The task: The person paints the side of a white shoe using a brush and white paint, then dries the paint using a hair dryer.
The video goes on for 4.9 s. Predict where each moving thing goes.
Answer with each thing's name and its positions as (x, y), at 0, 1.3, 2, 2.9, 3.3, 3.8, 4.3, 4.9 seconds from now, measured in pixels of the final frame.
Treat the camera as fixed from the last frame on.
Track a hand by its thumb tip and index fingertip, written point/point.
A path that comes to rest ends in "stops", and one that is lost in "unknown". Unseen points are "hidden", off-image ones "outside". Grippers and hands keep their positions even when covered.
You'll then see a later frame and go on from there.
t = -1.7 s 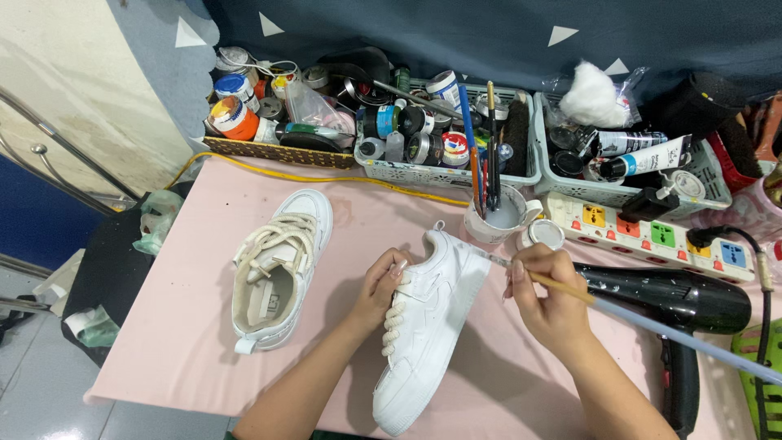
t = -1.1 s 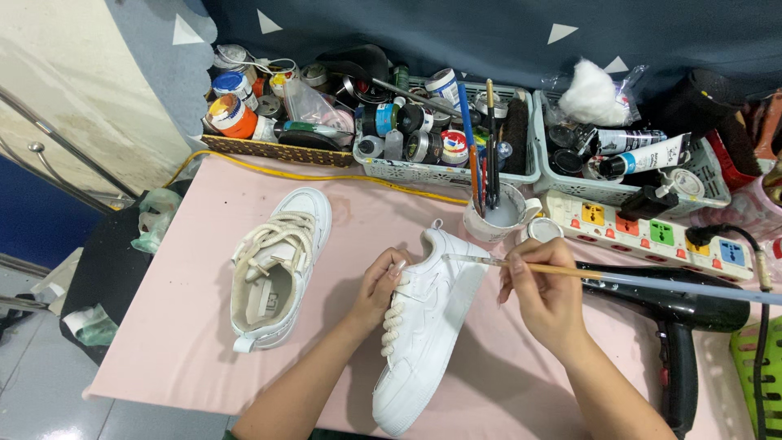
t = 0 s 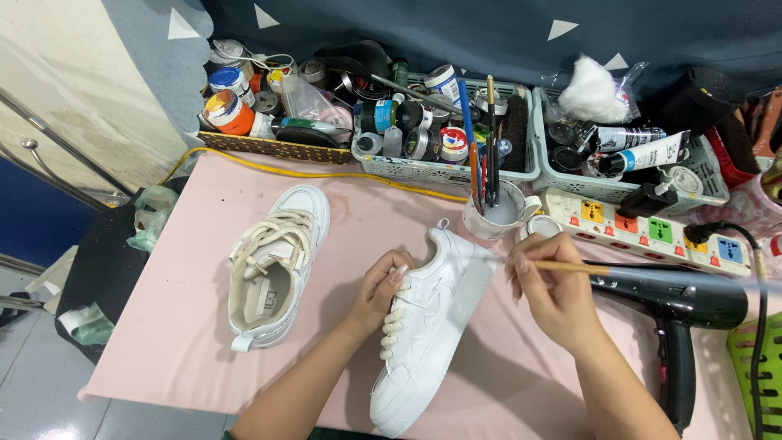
long wooden paintbrush with blue end: (606, 270) (554, 368) (736, 275) (612, 209) (647, 205) (747, 229) (596, 325) (548, 383)
left hand: (400, 273)/(407, 280) (392, 262)/(400, 270) (389, 257)/(395, 266) (395, 255)/(398, 264) (397, 252)/(400, 258) (397, 262)/(396, 272) (394, 271)/(404, 275) (389, 268)/(401, 272)
right hand: (521, 263)/(533, 260) (484, 328)/(500, 329) (644, 233)/(659, 235) (562, 224)/(574, 223) (591, 220)/(595, 220) (638, 223)/(645, 230) (516, 280)/(527, 286) (486, 316)/(507, 325)

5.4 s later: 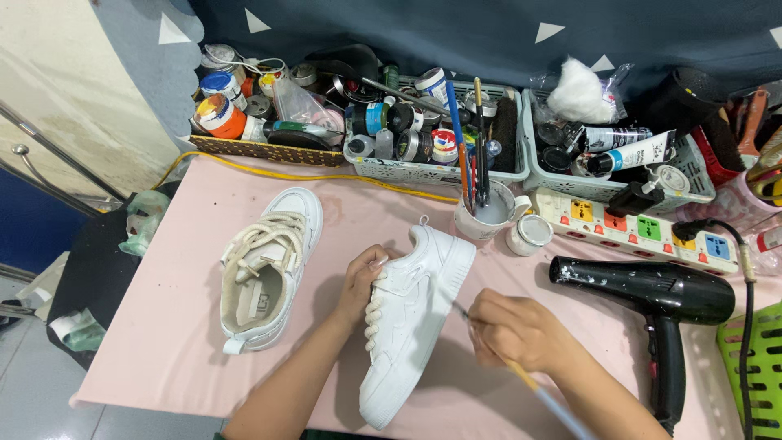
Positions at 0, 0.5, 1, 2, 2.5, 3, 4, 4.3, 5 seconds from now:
white sneaker with cream laces: (412, 321) (412, 322) (413, 322) (414, 322) (414, 323) (413, 323) (384, 305) stops
long wooden paintbrush with blue end: (533, 384) (527, 381) (531, 363) (558, 337) (554, 333) (568, 314) (663, 226) (610, 234) (704, 239)
left hand: (379, 265)/(391, 271) (379, 266)/(395, 270) (380, 268)/(398, 271) (382, 265)/(393, 271) (381, 267)/(395, 272) (381, 269)/(389, 274) (381, 251)/(381, 259) (386, 254)/(385, 261) (385, 263)/(381, 269)
right hand: (478, 324)/(498, 332) (474, 323)/(487, 323) (476, 305)/(491, 304) (492, 289)/(505, 284) (490, 289)/(501, 280) (501, 274)/(519, 267) (595, 222)/(606, 218) (550, 232)/(563, 229) (631, 225)/(641, 229)

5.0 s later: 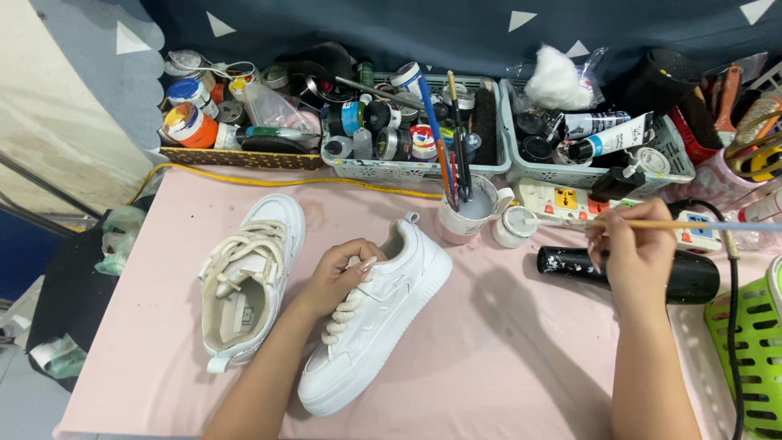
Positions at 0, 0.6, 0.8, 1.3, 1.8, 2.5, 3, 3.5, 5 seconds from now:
long wooden paintbrush with blue end: (684, 225) (571, 356) (532, 394) (531, 399) (520, 409) (575, 281) (576, 274) (617, 271) (645, 300)
left hand: (371, 268)/(367, 274) (364, 273)/(362, 280) (364, 274)/(362, 279) (365, 273)/(363, 281) (362, 272)/(360, 279) (358, 272)/(356, 278) (353, 270)/(353, 276) (351, 269)/(353, 275) (358, 269)/(359, 273)
right hand: (614, 215)/(624, 218) (490, 301)/(510, 292) (465, 343)/(480, 341) (465, 344)/(478, 344) (463, 347)/(483, 356) (487, 281)/(494, 276) (487, 276)/(501, 269) (521, 262)/(531, 259) (546, 279)/(558, 282)

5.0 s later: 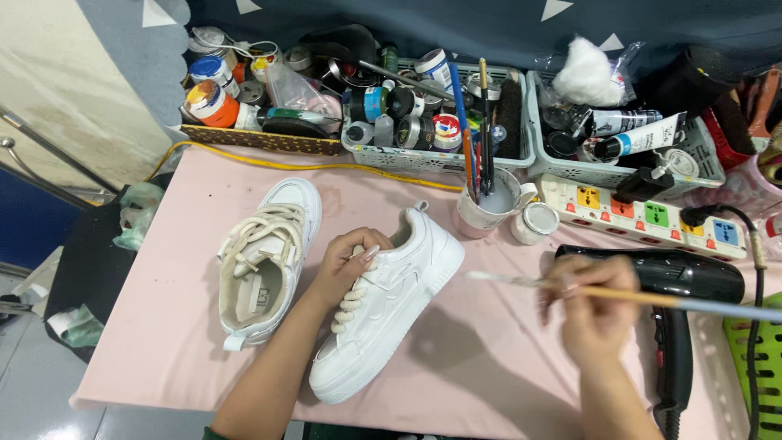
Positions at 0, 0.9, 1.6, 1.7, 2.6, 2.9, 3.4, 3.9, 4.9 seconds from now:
white sneaker with cream laces: (385, 307) (384, 304) (379, 299) (379, 296) (401, 297) (404, 296) (404, 295) (395, 277) (395, 277)
long wooden paintbrush with blue end: (672, 302) (541, 375) (534, 363) (556, 306) (718, 216) (619, 202) (679, 224) (531, 350) (530, 345)
left hand: (372, 256)/(372, 260) (369, 251)/(372, 258) (360, 239)/(370, 244) (362, 236)/(371, 243) (366, 234)/(377, 240) (367, 231)/(375, 245) (367, 240)/(370, 249) (356, 231)/(362, 241) (354, 232)/(361, 242)
right hand: (566, 275)/(579, 279) (474, 311)/(489, 309) (456, 341)/(466, 335) (474, 309)/(481, 302) (637, 198)/(648, 206) (566, 211)/(577, 210) (613, 206)/(622, 214) (462, 305)/(472, 308) (462, 296)/(465, 295)

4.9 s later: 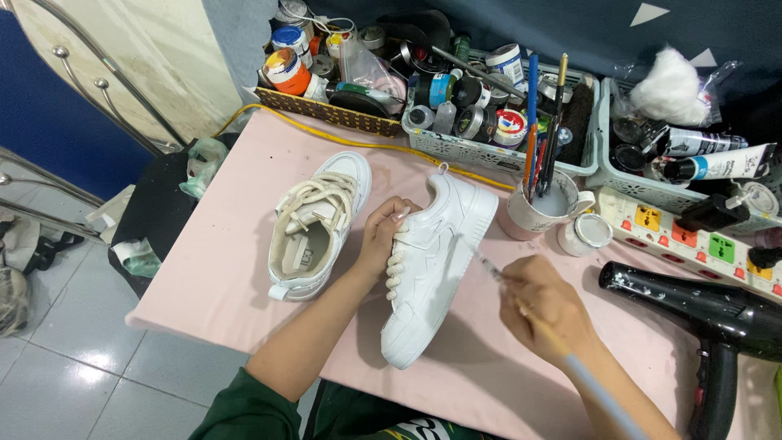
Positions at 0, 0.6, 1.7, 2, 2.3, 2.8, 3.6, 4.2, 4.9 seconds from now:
white sneaker with cream laces: (435, 265) (435, 268) (441, 278) (436, 278) (437, 277) (442, 280) (447, 283) stops
long wooden paintbrush with blue end: (568, 357) (582, 349) (600, 328) (658, 326) outside (683, 205) outside (664, 248) (647, 347)
left hand: (403, 213)/(407, 224) (403, 217)/(409, 229) (410, 235)/(410, 243) (407, 226)/(409, 237) (405, 230)/(411, 238) (412, 229)/(417, 239) (410, 231)/(425, 245) (417, 237)/(432, 251) (418, 232)/(431, 247)
right hand: (503, 295)/(507, 294) (517, 279)/(536, 283) (533, 265)/(546, 273) (549, 271)/(562, 277) (729, 234)/(745, 247) (629, 218)/(641, 216) (742, 223)/(747, 242) (556, 233)/(568, 241) (527, 284)/(552, 286)

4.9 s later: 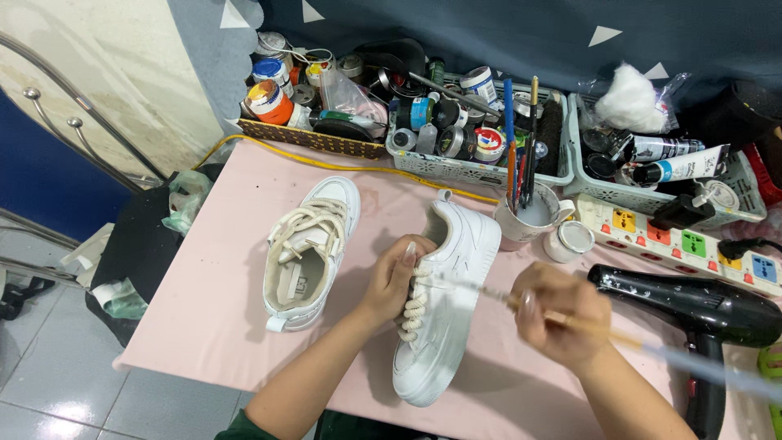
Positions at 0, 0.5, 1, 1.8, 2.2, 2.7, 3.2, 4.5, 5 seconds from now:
white sneaker with cream laces: (442, 299) (442, 297) (441, 299) (441, 299) (440, 299) (440, 298) (442, 299) (429, 298) (431, 315)
long wooden paintbrush with blue end: (635, 343) (565, 391) (572, 391) (570, 382) (601, 384) (596, 361) (626, 268) (758, 235) (633, 218)
left hand: (410, 250)/(423, 264) (410, 244)/(428, 257) (410, 247)/(428, 258) (406, 242)/(422, 257) (404, 242)/(419, 256) (399, 239)/(415, 260) (401, 241)/(416, 265) (389, 229)/(401, 258) (414, 239)/(416, 267)
right hand: (519, 293)/(543, 293) (488, 312)/(507, 316) (488, 333)/(497, 325) (484, 325)/(504, 323) (500, 319)/(515, 319) (507, 298)/(522, 297) (532, 252)/(539, 256) (704, 216)/(707, 226) (586, 237)/(596, 236)

